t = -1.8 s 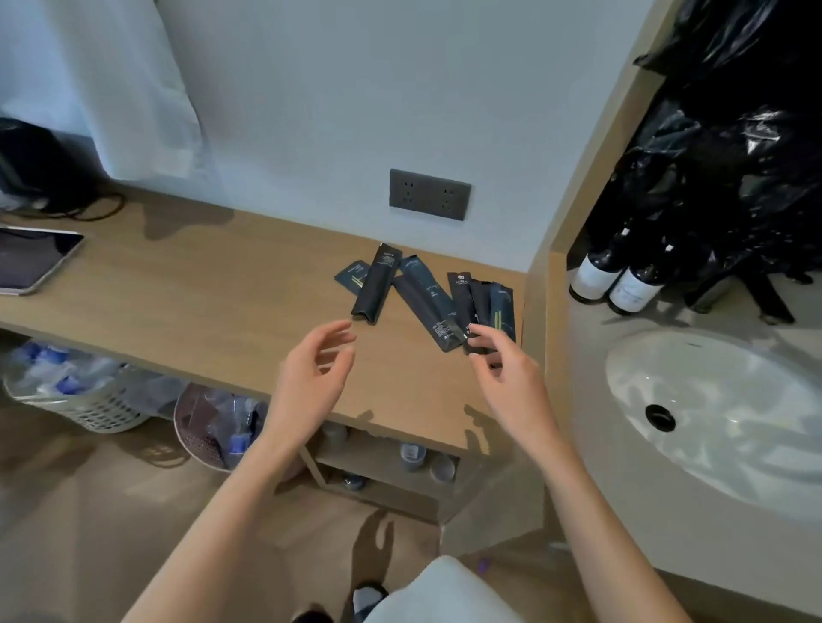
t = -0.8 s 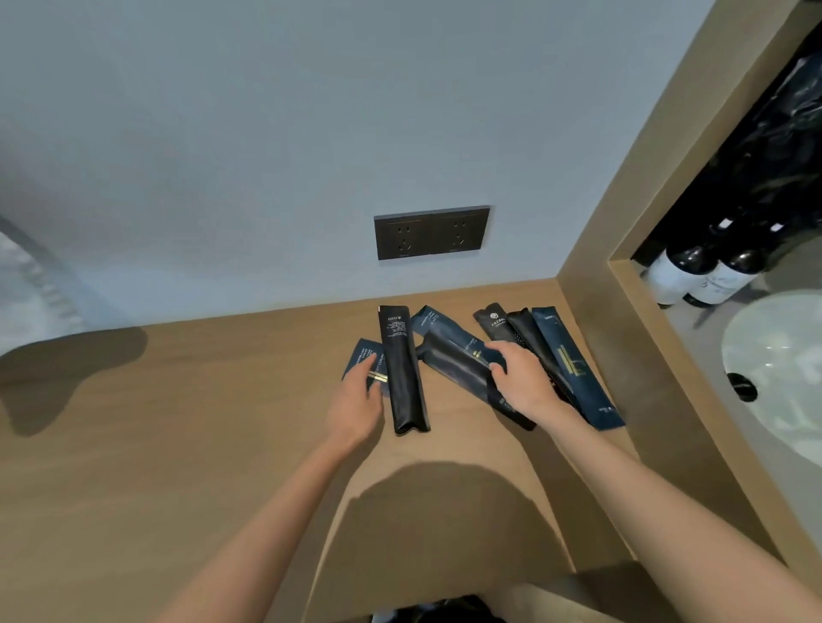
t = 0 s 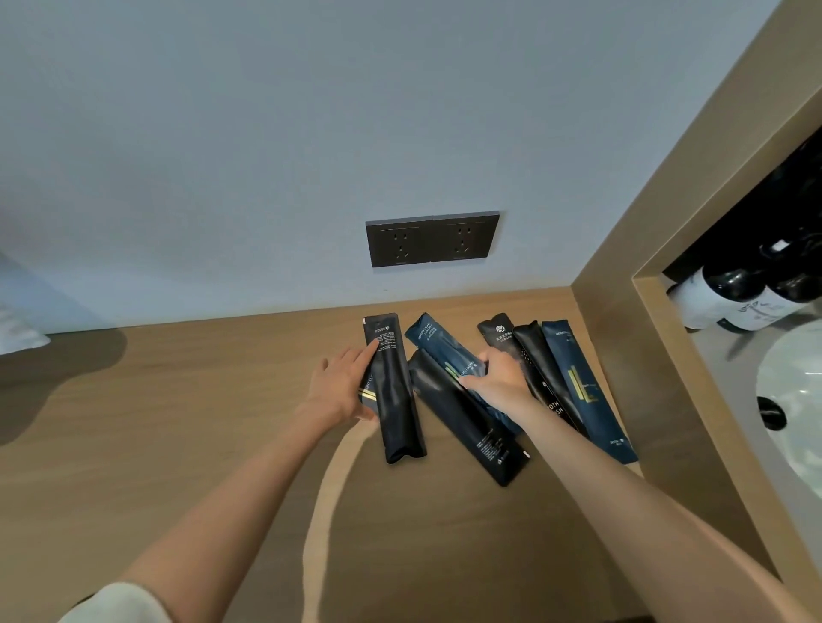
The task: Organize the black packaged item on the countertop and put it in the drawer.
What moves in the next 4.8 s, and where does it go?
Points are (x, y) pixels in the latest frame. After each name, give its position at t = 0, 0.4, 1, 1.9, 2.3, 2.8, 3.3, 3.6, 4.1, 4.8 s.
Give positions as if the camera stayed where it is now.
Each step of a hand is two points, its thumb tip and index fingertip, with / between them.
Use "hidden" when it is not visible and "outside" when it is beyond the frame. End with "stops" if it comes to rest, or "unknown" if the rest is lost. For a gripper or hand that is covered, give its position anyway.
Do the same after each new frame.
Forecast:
small square blue sachet: (367, 389) (358, 391) (348, 381) (458, 424) (476, 445) outside outside outside outside outside
long blue packet with gold logo: (460, 369) (538, 361) (595, 404) (561, 408) (588, 422) outside outside hidden outside outside
long blue packet with gold logo: (586, 388) (586, 388) (586, 388) (607, 479) (631, 493) outside outside hidden hidden outside
left hand: (378, 417)/(373, 335) (373, 423)/(352, 341) (340, 398)/(326, 324) (466, 435)/(412, 370) (487, 459)/(430, 391) outside outside outside outside outside
right hand: (459, 380)/(474, 364) (532, 363)/(544, 349) (572, 409)/(601, 400) (547, 434)/(580, 403) (571, 437)/(591, 408) outside/(735, 617) outside unknown

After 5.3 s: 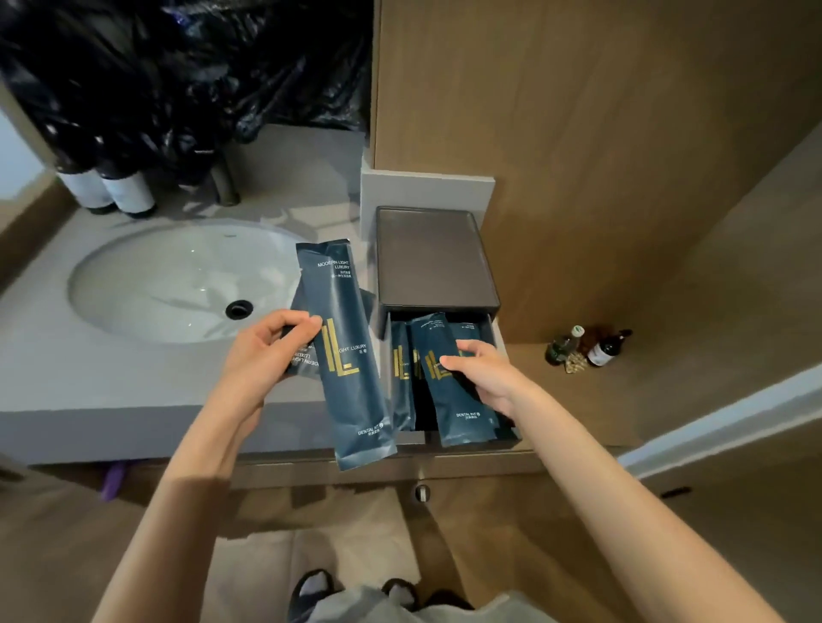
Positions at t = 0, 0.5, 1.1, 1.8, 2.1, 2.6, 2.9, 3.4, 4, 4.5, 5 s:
small square blue sachet: (306, 349) (286, 357) (286, 365) (308, 361) (329, 349) (350, 328) (340, 329) (317, 345) (328, 339) (333, 343) (351, 341)
long blue packet with gold logo: (344, 353) (327, 366) (327, 381) (347, 368) (368, 360) (447, 375) (460, 394) (438, 372) (432, 372) (415, 372) (434, 354)
long blue packet with gold logo: (450, 379) (414, 370) (411, 373) (409, 372) (410, 357) stops
left hand: (319, 316)/(318, 325) (299, 329)/(300, 337) (302, 344)/(304, 351) (322, 332)/(322, 339) (344, 325)/(345, 331) (346, 325)/(352, 319) (332, 328)/(340, 317) (311, 345)/(318, 333) (320, 340)/(329, 328) (324, 349)/(336, 333) (340, 350)/(342, 330)
right hand: (439, 361)/(454, 344) (408, 348)/(421, 332) (413, 378)/(419, 333) (412, 398)/(408, 345) (389, 348)/(387, 342) (457, 360)/(458, 366) (468, 379)/(466, 385) (451, 356)/(452, 350) (447, 357)/(451, 337) (416, 415)/(411, 337) (411, 366)/(409, 318)

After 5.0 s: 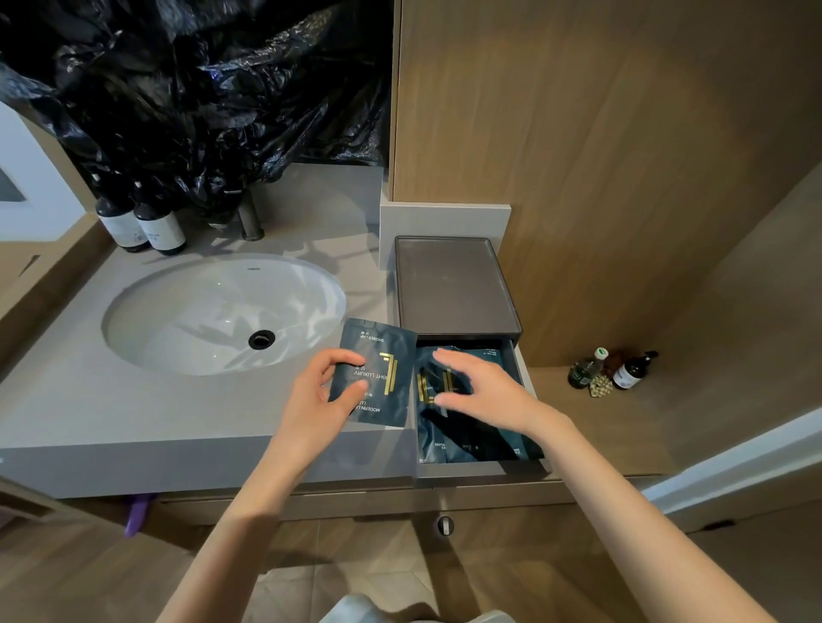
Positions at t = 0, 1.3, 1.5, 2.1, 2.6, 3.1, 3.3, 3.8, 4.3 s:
small square blue sachet: (376, 372) (466, 412) (480, 413) (495, 425) stops
left hand: (365, 382)/(367, 362) (466, 394)/(444, 377) (476, 401)/(450, 376) (495, 417)/(459, 395) (470, 453)/(477, 389) (462, 451)/(448, 377) (459, 450)/(444, 377) (463, 452)/(449, 377) (409, 424)/(403, 369)
right hand: (435, 396)/(431, 347) (526, 409)/(540, 377) (530, 420)/(537, 387) (533, 422)/(527, 394) (536, 422)/(526, 393) (535, 423)/(527, 393) (535, 422)/(527, 389) (533, 423)/(528, 389) (510, 407)/(504, 369)

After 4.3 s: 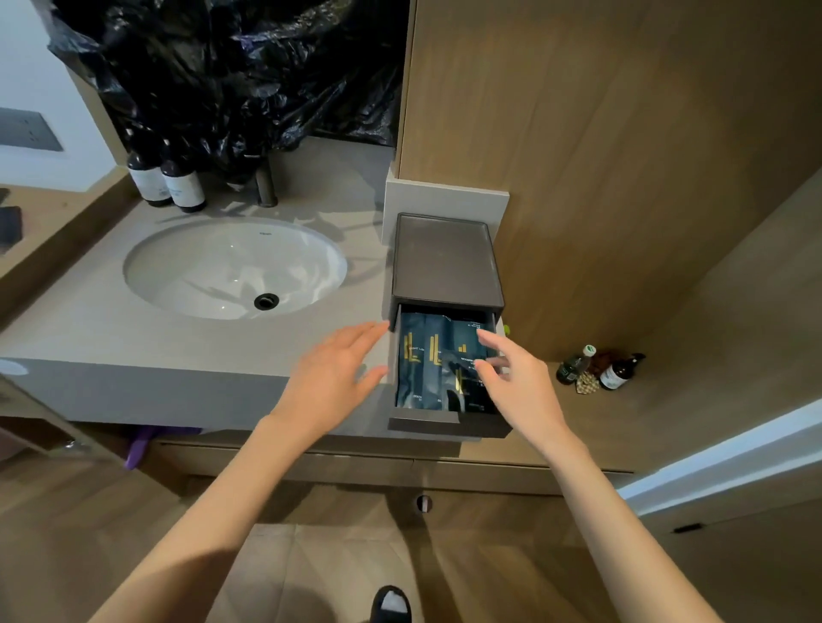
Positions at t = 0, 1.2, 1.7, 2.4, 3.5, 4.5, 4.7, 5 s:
pair of black toothbrush packets: hidden (56, 235) (56, 235) (56, 235) (56, 235) (56, 235) (53, 235) (73, 243)
left hand: (386, 363)/(386, 316) outside outside outside outside outside outside outside
right hand: (477, 360)/(477, 327) outside outside outside/(11, 232) outside outside outside/(49, 231) (19, 246)/(76, 236)

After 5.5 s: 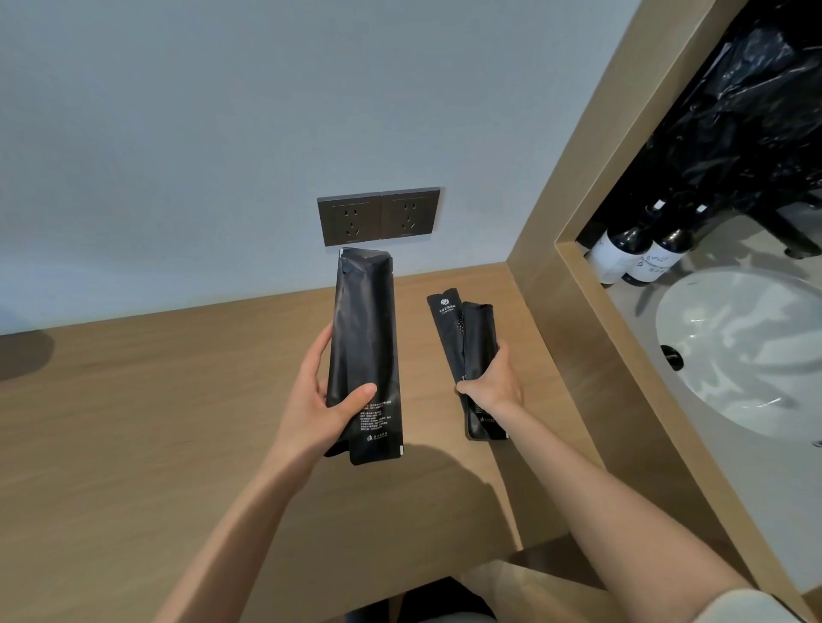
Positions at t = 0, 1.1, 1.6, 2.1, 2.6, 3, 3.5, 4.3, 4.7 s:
black toothbrush packet: (342, 362) outside outside outside outside outside outside outside outside
black toothbrush packet: (369, 355) outside outside outside outside outside outside outside outside
pair of black toothbrush packets: (471, 364) outside outside outside outside outside outside outside outside
left hand: (372, 386)/(338, 321) outside/(809, 421) outside outside outside outside outside outside outside
right hand: (455, 387)/(491, 347) outside outside outside outside outside outside outside outside

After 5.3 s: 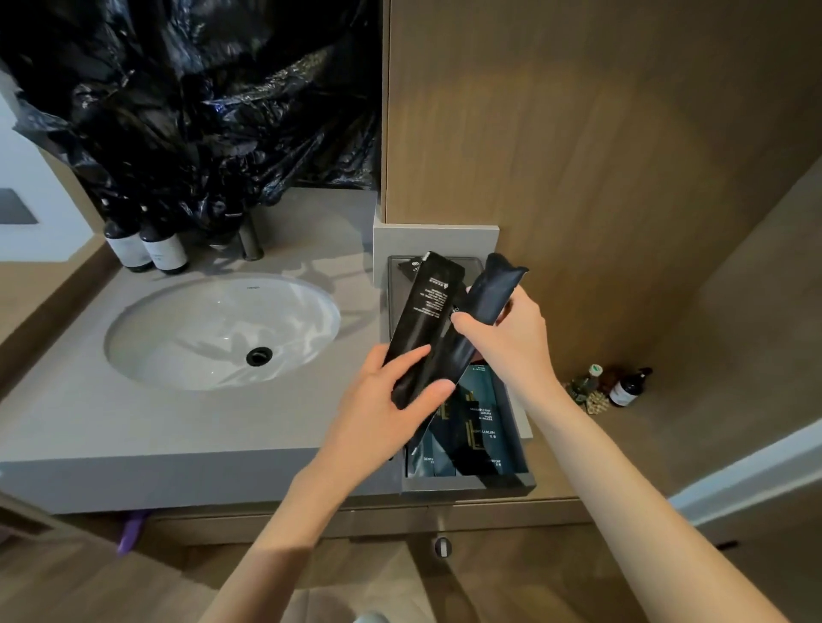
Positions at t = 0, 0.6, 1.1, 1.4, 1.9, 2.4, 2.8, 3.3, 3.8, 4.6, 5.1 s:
black toothbrush packet: (419, 328) (398, 422) (397, 395) (404, 418) (388, 388) (360, 391) (341, 395) (342, 394) (353, 398) (399, 409) (463, 430)
black toothbrush packet: (469, 328) (440, 359) (459, 362) (452, 388) (485, 409) (469, 431) (430, 417) (423, 418) (422, 417) (420, 384) (420, 384)
left hand: (450, 384)/(433, 338) (440, 382)/(446, 375) (417, 380)/(430, 377) (440, 391)/(438, 396) (406, 376)/(415, 367) (374, 384)/(387, 371) (355, 388)/(368, 372) (358, 387)/(371, 371) (365, 392)/(381, 382) (363, 405)/(401, 360) (392, 396)/(378, 356)
right hand: (453, 311)/(466, 288) (458, 303)/(451, 307) (479, 328)/(490, 352) (463, 346)/(477, 367) (496, 401)/(496, 410) (479, 419)/(473, 428) (441, 395)/(438, 402) (426, 444)/(419, 375) (422, 471)/(412, 387) (427, 413)/(415, 396) (482, 441)/(466, 421)

